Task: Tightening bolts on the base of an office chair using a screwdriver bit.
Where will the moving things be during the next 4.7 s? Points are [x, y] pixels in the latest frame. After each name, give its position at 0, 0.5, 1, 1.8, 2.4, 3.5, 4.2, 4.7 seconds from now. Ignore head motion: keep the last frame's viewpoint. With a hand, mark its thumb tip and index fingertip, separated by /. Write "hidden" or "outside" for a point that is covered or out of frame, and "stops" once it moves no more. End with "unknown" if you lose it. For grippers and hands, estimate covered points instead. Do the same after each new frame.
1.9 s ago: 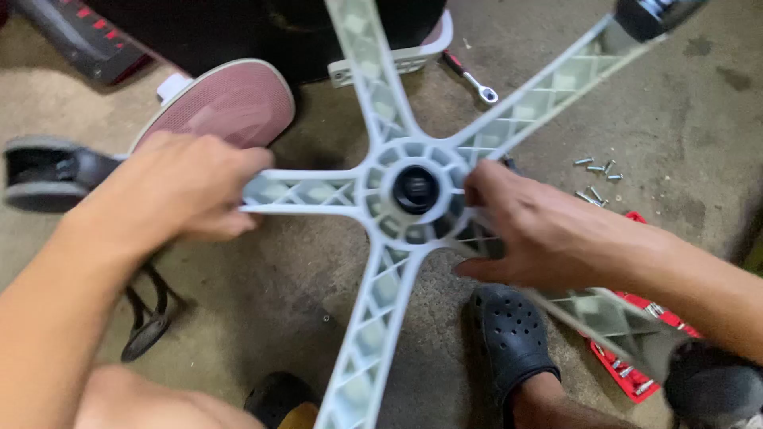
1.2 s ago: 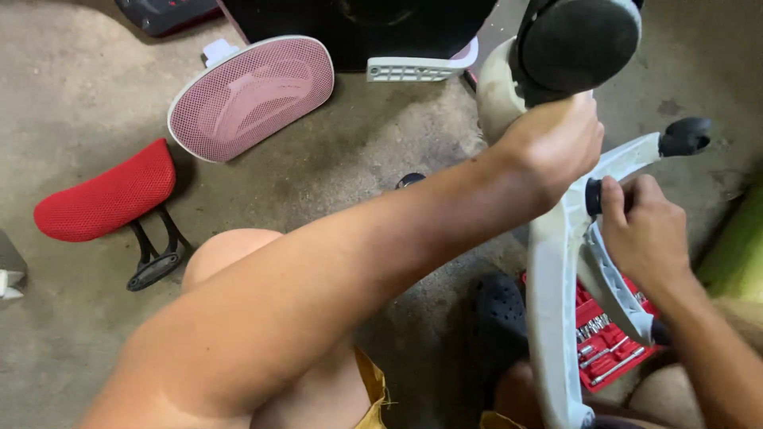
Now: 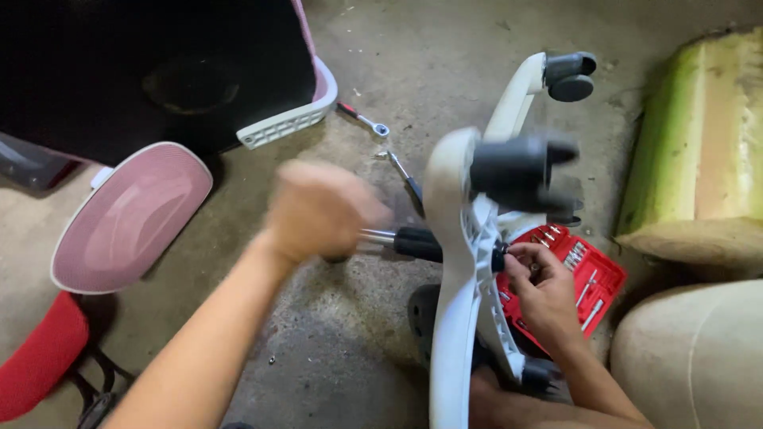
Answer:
white five-legged chair base with casters: [477, 253] [471, 266] stops
left hand: [364, 200]/[373, 207] [316, 220]/[324, 224] [328, 244]/[327, 240] [332, 251]/[331, 241] [325, 229]/[333, 228] [307, 213]/[313, 231] [307, 213]/[309, 233] [305, 214]/[306, 232]
right hand: [508, 260]/[507, 254] [508, 266]/[512, 258] [514, 279]/[509, 265] [515, 285]/[509, 275] [513, 287]/[506, 274] [505, 284]/[506, 277] [517, 281]/[511, 280] [516, 286]/[509, 271]

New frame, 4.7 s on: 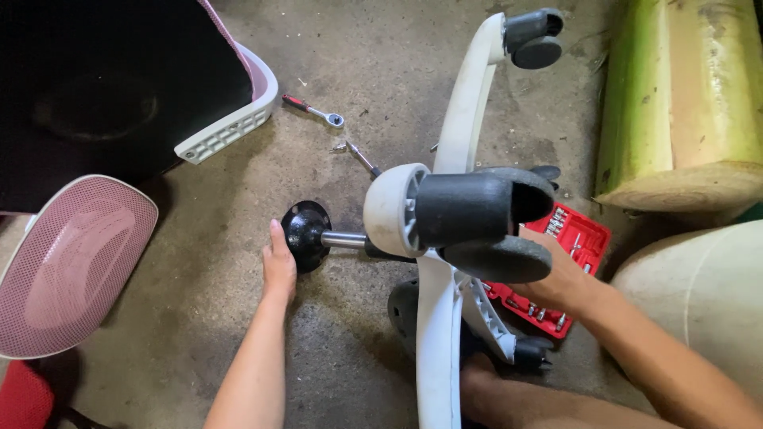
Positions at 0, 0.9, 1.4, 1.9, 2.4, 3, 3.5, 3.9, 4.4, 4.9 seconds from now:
left hand: [272, 224]/[280, 240] [271, 219]/[284, 236] [274, 219]/[281, 241] [276, 218]/[289, 241] [277, 220]/[282, 242] [279, 222]/[283, 241] [278, 224]/[287, 244] [279, 222]/[284, 243] [300, 184]/[296, 182] [410, 220]/[410, 192]
right hand: [497, 269]/[489, 254] [503, 231]/[497, 223] [494, 237]/[483, 219] [485, 236]/[487, 232] [496, 263]/[492, 249] [516, 267]/[519, 251] [510, 274]/[514, 248] [499, 274]/[502, 264] [482, 268]/[488, 253] [480, 271]/[485, 249]

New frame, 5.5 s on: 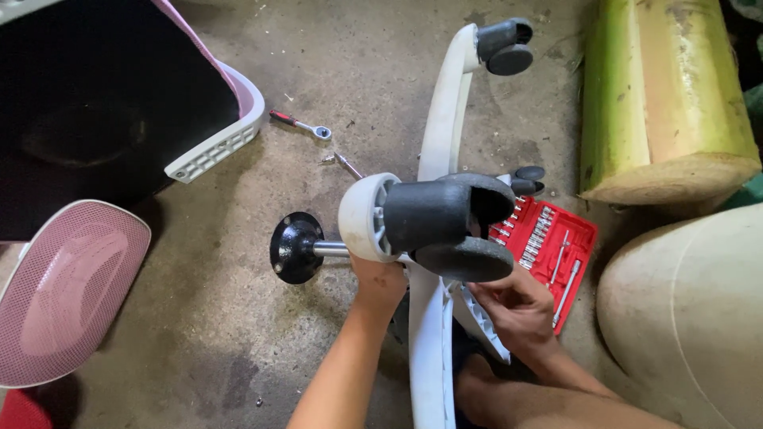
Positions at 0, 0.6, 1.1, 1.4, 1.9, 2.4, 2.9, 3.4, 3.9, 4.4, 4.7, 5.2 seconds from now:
white five-legged chair base with casters: [439, 255] [433, 252] [434, 249] [434, 250] [432, 251] [432, 252] [428, 252] [424, 246] [424, 241] [425, 243] [432, 247] [431, 246]
left hand: [399, 231]/[393, 207] [399, 236]/[390, 211] [369, 291]/[362, 268] [361, 300]/[356, 275] [396, 229]/[392, 203] [384, 227]/[384, 201] [364, 232]/[374, 205] [325, 289]/[342, 262] [321, 298]/[344, 272] [336, 247]/[364, 222] [336, 224]/[365, 198] [333, 222]/[364, 195]
right hand: [473, 290]/[478, 284] [489, 259]/[489, 251] [470, 274]/[485, 273] [468, 277]/[485, 279] [466, 271]/[476, 269] [462, 275]/[471, 265] [463, 268]/[466, 271] [463, 256]/[463, 250] [467, 234]/[459, 220] [454, 234]/[455, 222] [455, 287]/[462, 282] [483, 227]/[491, 222]

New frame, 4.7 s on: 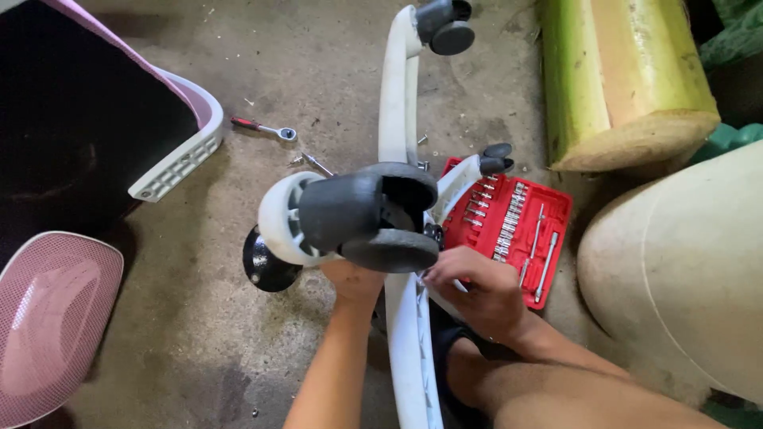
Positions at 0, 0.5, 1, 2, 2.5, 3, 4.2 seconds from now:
left hand: [311, 228]/[339, 198] [309, 226]/[338, 196] [310, 230]/[331, 197] [311, 285]/[307, 257] [359, 231]/[342, 203] [383, 220]/[360, 198] [313, 228]/[348, 194]
right hand: [436, 281]/[442, 276] [461, 216]/[468, 211] [439, 222]/[444, 212] [439, 221]/[444, 213] [441, 231]/[442, 221] [445, 270]/[452, 262] [455, 268]/[456, 252]

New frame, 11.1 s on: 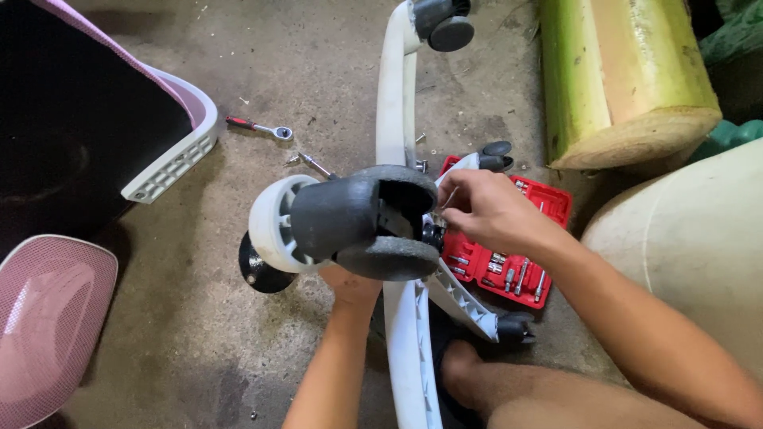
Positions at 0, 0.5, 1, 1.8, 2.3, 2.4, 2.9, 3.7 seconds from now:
right hand: [444, 216]/[444, 208] [438, 235]/[451, 231] [448, 278]/[458, 274] [434, 241]/[436, 236] [429, 247]/[432, 241] [429, 247]/[433, 240] [480, 258]/[459, 245] [417, 309]/[414, 287]

